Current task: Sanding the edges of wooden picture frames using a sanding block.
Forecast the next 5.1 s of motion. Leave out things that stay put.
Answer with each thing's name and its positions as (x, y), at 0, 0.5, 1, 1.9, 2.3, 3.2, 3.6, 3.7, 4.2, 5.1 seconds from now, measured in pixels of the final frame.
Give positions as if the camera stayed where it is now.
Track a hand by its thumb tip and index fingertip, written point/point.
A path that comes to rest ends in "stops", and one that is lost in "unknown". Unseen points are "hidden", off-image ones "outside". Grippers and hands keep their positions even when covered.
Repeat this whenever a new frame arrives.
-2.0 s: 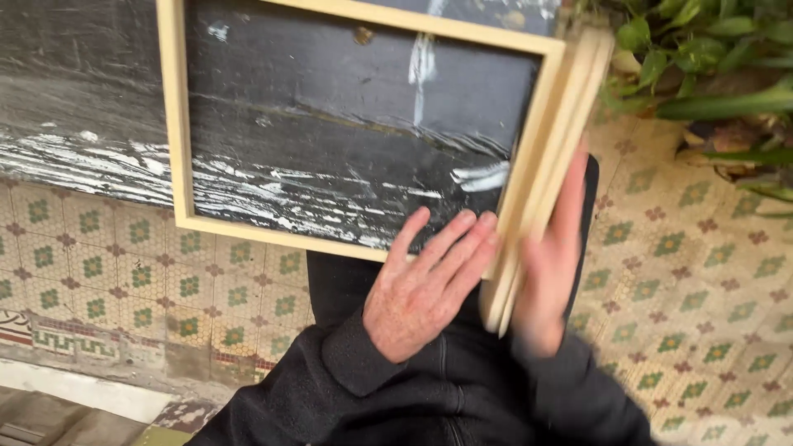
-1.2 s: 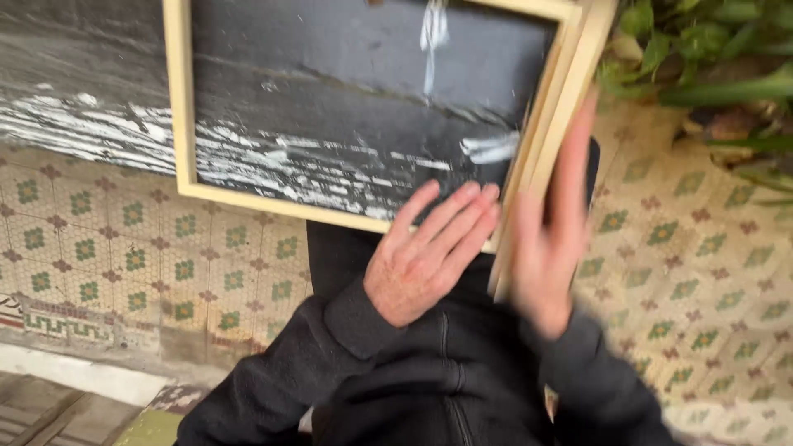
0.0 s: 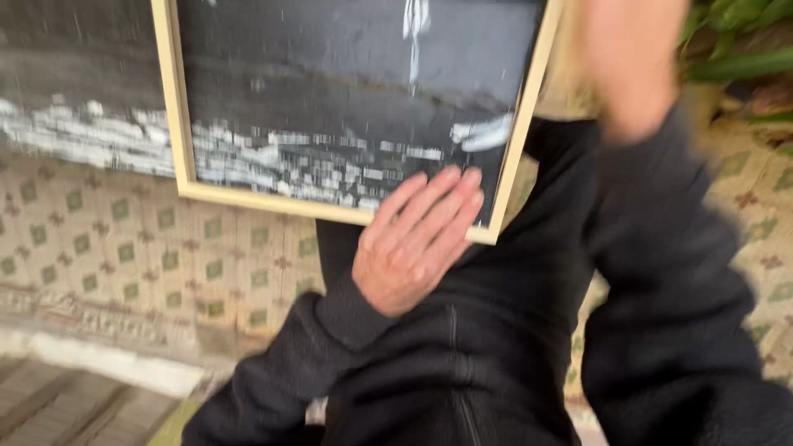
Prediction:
large rectangular wooden picture frame: (356, 84) (354, 73) (352, 92) (344, 98) (341, 94) (413, 151) (367, 189) (362, 203) (330, 168) (426, 25)
long wooden sanding block: (572, 31) (547, 207) (564, 109) (529, 162) outside (616, 215) (594, 210) (590, 216) (582, 209) (554, 211)
left hand: (460, 234)/(475, 190) (467, 230)/(476, 190) (456, 240)/(490, 198) (448, 241)/(486, 197) (445, 224)/(482, 171) (267, 50)/(261, 12) (200, 86)/(187, 45) (196, 90)/(183, 50) (174, 92)/(159, 57) (303, 36)/(287, 30)
right hand: (557, 49)/outside (547, 237)/(577, 180) (545, 164)/(593, 93) (511, 207)/(544, 140) outside (619, 234)/(657, 159) (586, 233)/(620, 161) (586, 231)/(619, 159) (577, 229)/(614, 161) (547, 236)/(586, 164)

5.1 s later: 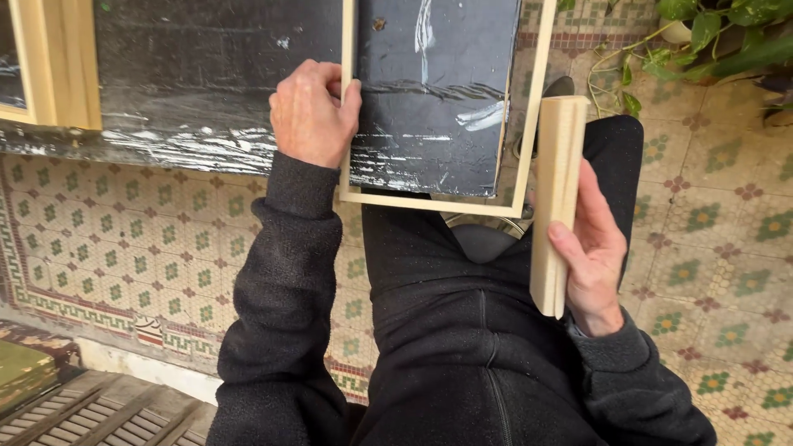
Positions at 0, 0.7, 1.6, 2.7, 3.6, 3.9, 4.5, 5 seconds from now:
large rectangular wooden picture frame: (444, 68) (432, 89) (424, 120) (420, 122) (414, 103) (416, 71) (419, 54) (424, 59)
long wooden sanding block: (556, 204) (540, 197) (531, 145) (536, 132) (532, 70) (523, 171) outside outside
left hand: (351, 82)/(340, 78) (487, 212)/(479, 122) (499, 224)/(503, 147) (506, 230)/(505, 152) (500, 229)/(498, 152) (490, 216)/(498, 146) (478, 201)/(496, 148) (481, 218)/(498, 146)
right hand: (551, 226)/(581, 162) (528, 221)/(562, 155) (527, 142)/(555, 99) (531, 128)/(562, 83) (534, 81)/(574, 32) (517, 162)/(558, 112) outside outside

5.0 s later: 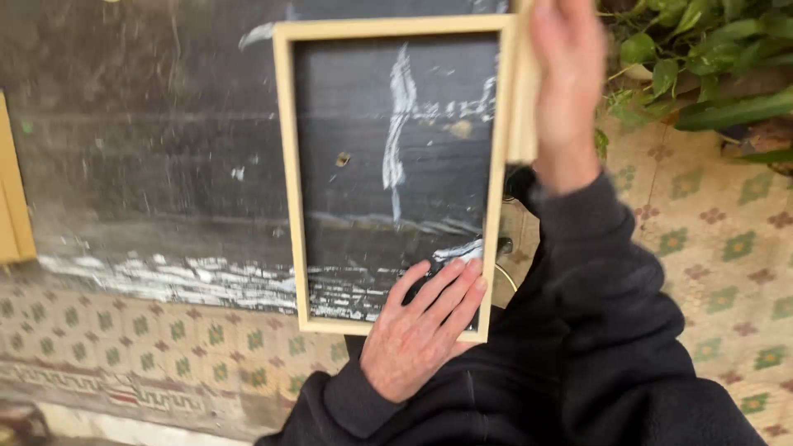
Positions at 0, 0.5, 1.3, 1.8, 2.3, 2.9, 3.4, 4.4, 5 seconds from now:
large rectangular wooden picture frame: (394, 180) (379, 170) (378, 174) (378, 179) (382, 179) (403, 173) (395, 165) (398, 210) (396, 202)
long wooden sanding block: (525, 56) (527, 45) (528, 27) (519, 5) (519, 9) (536, 173) (505, 279) (527, 239) (528, 223)
left hand: (464, 337)/(480, 272) (462, 342)/(471, 277) (463, 342)/(464, 278) (464, 340)/(465, 277) (465, 345)/(473, 277) (477, 343)/(488, 275) (473, 323)/(479, 267) stops
right hand: (530, 39)/outside (513, 91)/(558, 2) (516, 90)/(557, 15) (509, 33)/outside (510, 18)/outside (524, 176)/(565, 105) (501, 274)/(548, 204) (518, 251)/(562, 188) (518, 256)/(562, 196)

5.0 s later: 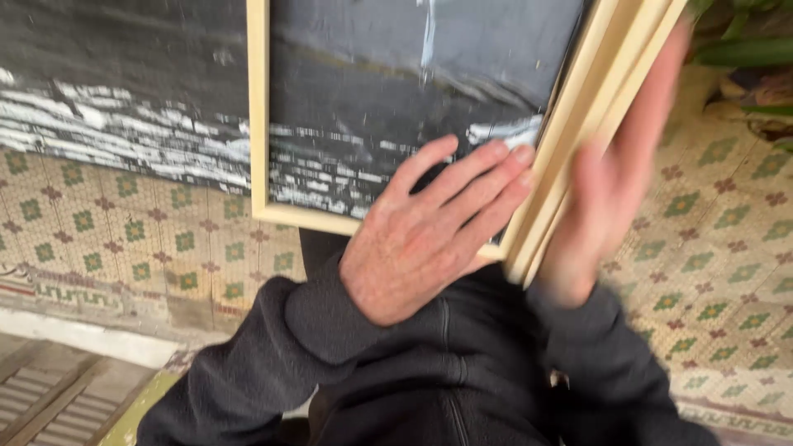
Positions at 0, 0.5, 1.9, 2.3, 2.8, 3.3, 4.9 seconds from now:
large rectangular wooden picture frame: (415, 74) (418, 55) (426, 24) (432, 9) (431, 29) (429, 17) (391, 84)
long wooden sanding block: (597, 124) (612, 71) (653, 28) (660, 5) (585, 146) (558, 202) (663, 111)
left hand: (494, 255)/(528, 172) (490, 269)/(528, 185) (490, 270)/(523, 175) (489, 263)/(523, 165) (493, 265)/(520, 176) (486, 258)/(516, 167) (479, 270)/(501, 166)
right hand: (579, 166)/(650, 90) (592, 141)/(659, 57) (618, 49)/outside (630, 42)/outside (544, 176)/(620, 87) (560, 207)/(640, 117) (661, 114)/(691, 62)

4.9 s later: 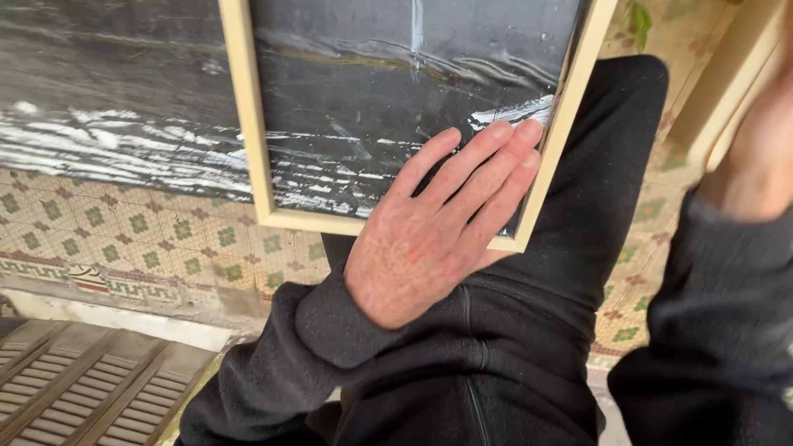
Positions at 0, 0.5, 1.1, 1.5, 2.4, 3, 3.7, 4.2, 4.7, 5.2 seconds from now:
large rectangular wooden picture frame: (409, 68) (436, 21) (350, 32) (350, 32) outside (338, 1) (336, 3) (329, 3) outside (321, 5)
long wooden sanding block: (737, 68) (591, 192) (550, 189) (557, 192) (550, 56) outside (546, 189) (533, 158) (510, 65) outside
left hand: (512, 265)/(531, 153) (532, 260)/(561, 157) (523, 248)/(506, 189) unknown
right hand: (734, 73)/(776, 4) (608, 185)/(608, 144) (562, 190)/(561, 146) (568, 194)/(568, 150) (529, 113)/(588, 21) outside (525, 197)/(582, 112) (517, 174)/(572, 89) (504, 151)/(555, 69) (522, 90)/outside

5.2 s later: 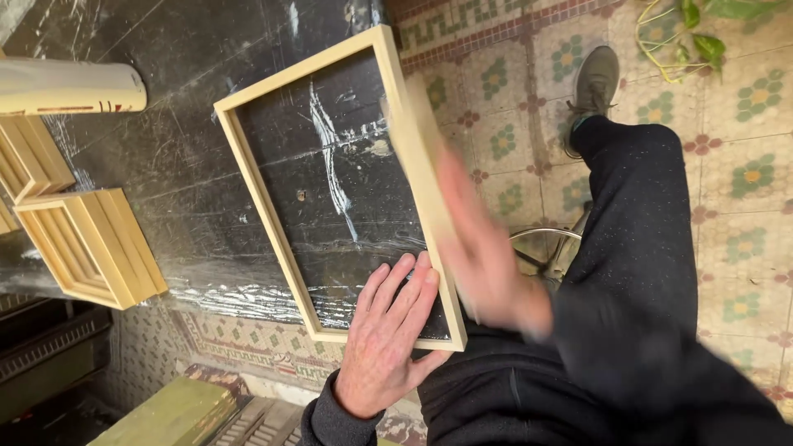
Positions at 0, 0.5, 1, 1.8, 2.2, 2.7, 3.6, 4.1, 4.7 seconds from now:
large rectangular wooden picture frame: (347, 196) (349, 204) (380, 168) (421, 168) (414, 167) (424, 170) (416, 169) (420, 175) (414, 206)
long wooden sanding block: (424, 180) (414, 134) (490, 243) (485, 262) (473, 308) (490, 287) (456, 329) (469, 339) (605, 150)
left hand: (448, 354)/(433, 270) (451, 359)/(433, 278) (462, 339)/(438, 255) (478, 346)/(439, 266) (479, 345)/(438, 268) (481, 349)/(443, 271) (477, 343)/(439, 271) (474, 339)/(441, 268) (474, 346)/(448, 260)
right hand: (450, 230)/(452, 171) (431, 181)/(435, 113) (496, 255)/(509, 188) (463, 273)/(500, 195) (459, 306)/(506, 225) (477, 281)/(518, 206) (462, 325)/(461, 280) (476, 343)/(467, 303) (628, 118)/(616, 104)

